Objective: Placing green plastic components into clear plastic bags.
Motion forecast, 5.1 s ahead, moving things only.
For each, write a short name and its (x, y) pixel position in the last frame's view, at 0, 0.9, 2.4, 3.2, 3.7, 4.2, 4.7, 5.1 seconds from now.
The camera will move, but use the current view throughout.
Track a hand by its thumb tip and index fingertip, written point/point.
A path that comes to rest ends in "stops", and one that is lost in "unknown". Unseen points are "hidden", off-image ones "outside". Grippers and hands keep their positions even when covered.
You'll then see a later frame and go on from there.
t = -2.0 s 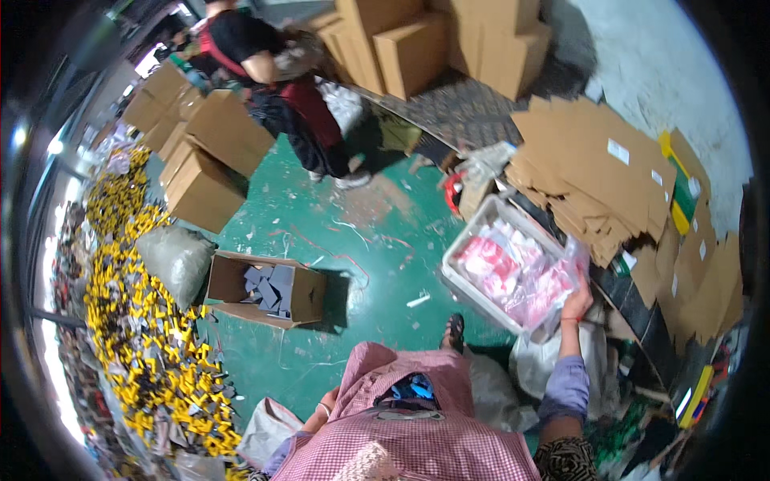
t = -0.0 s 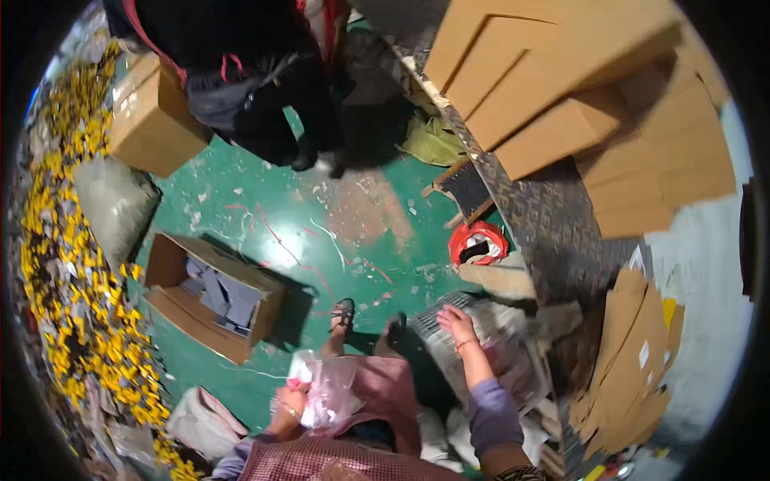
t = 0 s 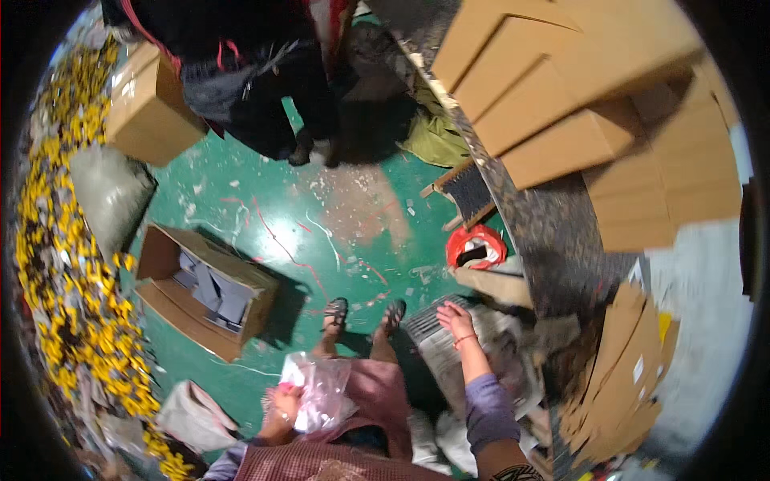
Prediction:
plastic bag of pink and white packets: (316, 392) (343, 433) outside outside outside outside outside outside
small wooden folding stool with black seat: (462, 192) (446, 180) outside outside outside outside outside hidden
left hand: (299, 388)/(297, 387) (318, 425)/(314, 421) outside outside outside outside outside outside
right hand: (445, 307)/(444, 301) (459, 199)/(452, 202) outside outside outside outside outside outside

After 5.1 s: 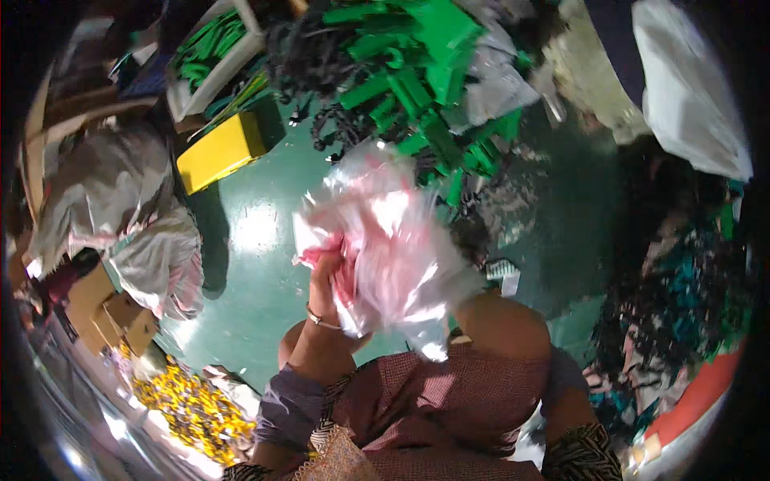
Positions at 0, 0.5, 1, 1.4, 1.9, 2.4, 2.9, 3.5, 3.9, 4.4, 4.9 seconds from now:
plastic bag of pink and white packets: (385, 247) (338, 250) (363, 295) (408, 226) (414, 258) (409, 287) (417, 284) stops
clear plastic bag: hidden hidden hidden hidden hidden (402, 322) (436, 252) (442, 251) (436, 286) (448, 275) (439, 247)
green plastic tool with wrapped blade and cord: hidden hidden hidden hidden hidden hidden hidden hidden hidden (464, 28) (351, 401)
left hand: (343, 257)/(362, 228) (296, 387)/(301, 371) (357, 398)/(362, 384) (386, 301)/(395, 281) (377, 334)/(373, 312) (373, 337)/(364, 336) (390, 270)/(381, 221) (394, 74)/(371, 55) (413, 114)/(397, 103) outside/(461, 15) (353, 416)/(306, 375)
right hand: (505, 327)/(509, 314) (525, 272)/(524, 257) (453, 401)/(453, 389) (444, 282)/(442, 278) (394, 306)/(390, 296) (417, 310)/(423, 311) (482, 280)/(488, 236) (459, 248)/(457, 235) (453, 283)/(458, 268) (432, 276)/(434, 258) (450, 243)/(448, 235)

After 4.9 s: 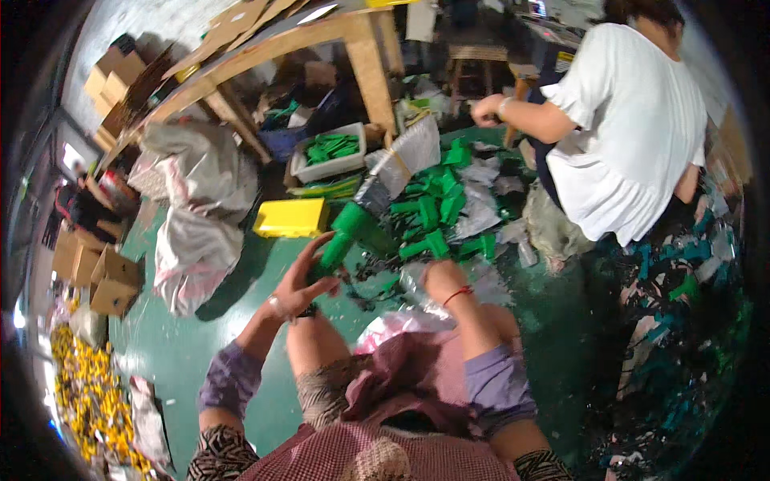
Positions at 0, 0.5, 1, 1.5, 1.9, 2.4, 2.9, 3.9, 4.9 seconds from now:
clear plastic bag: (419, 286) (378, 250) (314, 275) (290, 327) (289, 317) (262, 370) (288, 393) stops
green plastic tool with wrapped blade and cord: (367, 216) (331, 350) (301, 318) (279, 348) (275, 338) (259, 370) (288, 399) stops
clear plastic bag: hidden hidden hidden hidden hidden (453, 295) (457, 294) (337, 310) (321, 299)
left hand: (337, 279)/(334, 238) (305, 405)/(293, 383) (254, 370)/(272, 347) (254, 411)/(249, 389) (260, 394)/(242, 375) (251, 386)/(250, 385) (260, 377)/(250, 366) (291, 290)/(297, 289) (258, 296)/(263, 291)
right hand: (426, 277)/(426, 277) (377, 250)/(370, 236) (352, 340)/(339, 335) (346, 330)/(335, 324) (291, 219)/(274, 235) (423, 317)/(431, 303) (444, 302)/(448, 292) (396, 333)/(384, 330) (390, 328)/(384, 322)

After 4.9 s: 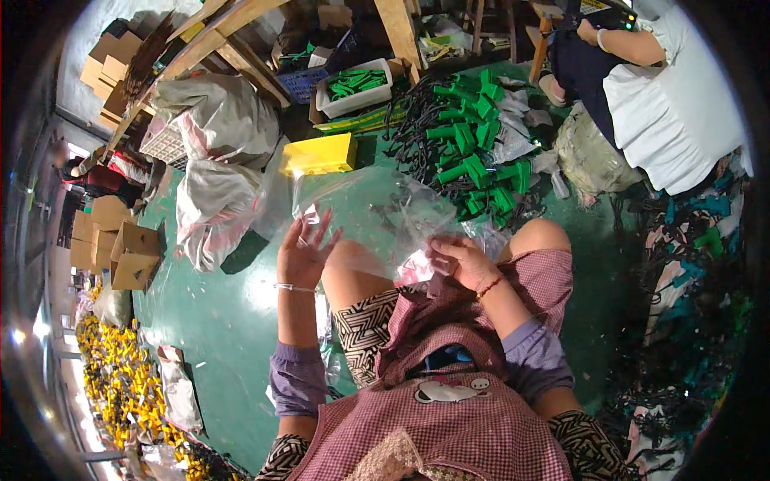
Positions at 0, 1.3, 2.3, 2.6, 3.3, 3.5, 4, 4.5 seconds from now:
clear plastic bag: (367, 216) (527, 166) (298, 216) (277, 237) (303, 299) (297, 320) (307, 336) (300, 319)
green plastic tool with wrapped blade and cord: hidden (466, 174) (292, 263) (264, 270) (295, 305) (293, 316) (306, 347) (296, 325)
left hand: (296, 220)/(302, 215) (453, 203)/(452, 195) (313, 296)/(322, 272) (280, 309)/(285, 278) (309, 351)/(301, 330) (294, 340)/(288, 328) (310, 344)/(299, 331) (345, 259)/(342, 235)
right hand: (440, 243)/(433, 239) (562, 171)/(561, 168) (401, 267)/(386, 262) (380, 311)/(371, 312) (368, 197)/(366, 201) (461, 217)/(464, 214) (450, 246)/(445, 243) (443, 274)/(444, 271)

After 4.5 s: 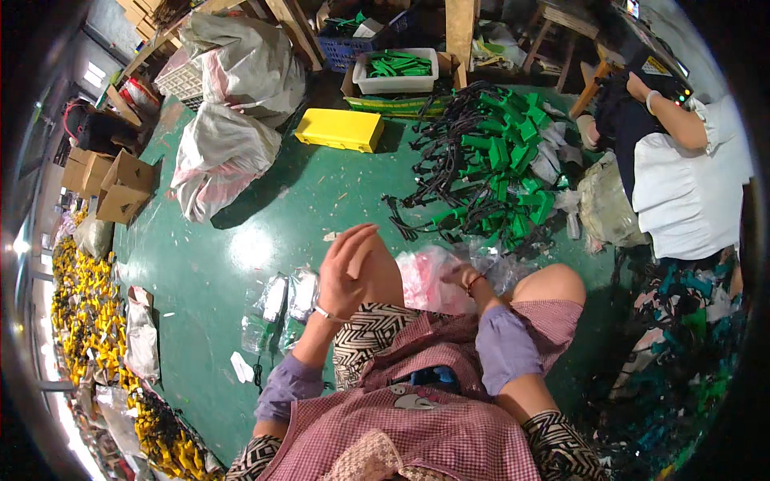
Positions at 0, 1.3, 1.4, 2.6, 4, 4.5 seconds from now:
clear plastic bag: (484, 262) (457, 284) (471, 272) (583, 167) (287, 345) (167, 275)
green plastic tool with wrapped blade and cord: hidden hidden hidden (541, 121) (344, 286) (269, 279)
left hand: (364, 257)/(367, 232) (380, 205)/(386, 231) (382, 203)/(392, 228) (501, 127)/(502, 114) (340, 338)/(329, 324) (270, 305)/(298, 283)
right hand: (443, 284)/(444, 280) (568, 196)/(550, 189) (574, 198)/(551, 189) (573, 194)/(566, 192) (464, 148)/(458, 165) (371, 277)/(356, 260)

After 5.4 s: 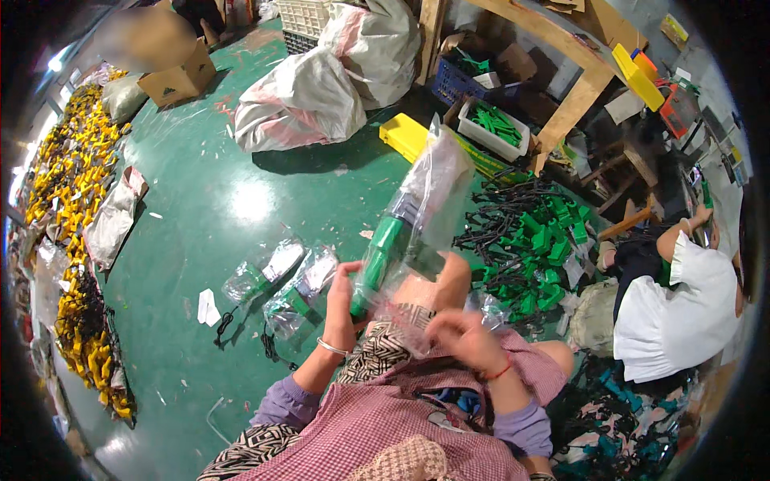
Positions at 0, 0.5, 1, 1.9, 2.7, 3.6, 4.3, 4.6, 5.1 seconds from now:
clear plastic bag: (415, 234) (388, 266) (281, 281) stops
green plastic tool with wrapped blade and cord: (397, 234) (380, 256) (277, 288) stops
clear plastic bag: hidden hidden (504, 327) (468, 309) (496, 269) (591, 300) (602, 316) (589, 279) (624, 269)
green plastic tool with wrapped blade and cord: hidden hidden hidden hidden hidden (580, 251) (568, 275) (548, 319) (539, 328)
left hand: (345, 279)/(363, 265) (345, 309)/(338, 272) (259, 304)/(250, 294) (475, 324)/(484, 304) (483, 259)/(485, 242) (544, 262)/(556, 247) (538, 282)/(534, 274) (494, 336)/(501, 312) (463, 351)/(460, 323)
right hand: (437, 328)/(433, 326) (522, 227)/(499, 222) (475, 321)/(477, 322) (487, 300)/(485, 297) (534, 302)/(524, 302) (599, 310)/(595, 314) (613, 329)/(610, 320) (598, 289)/(594, 275) (636, 280)/(630, 270)

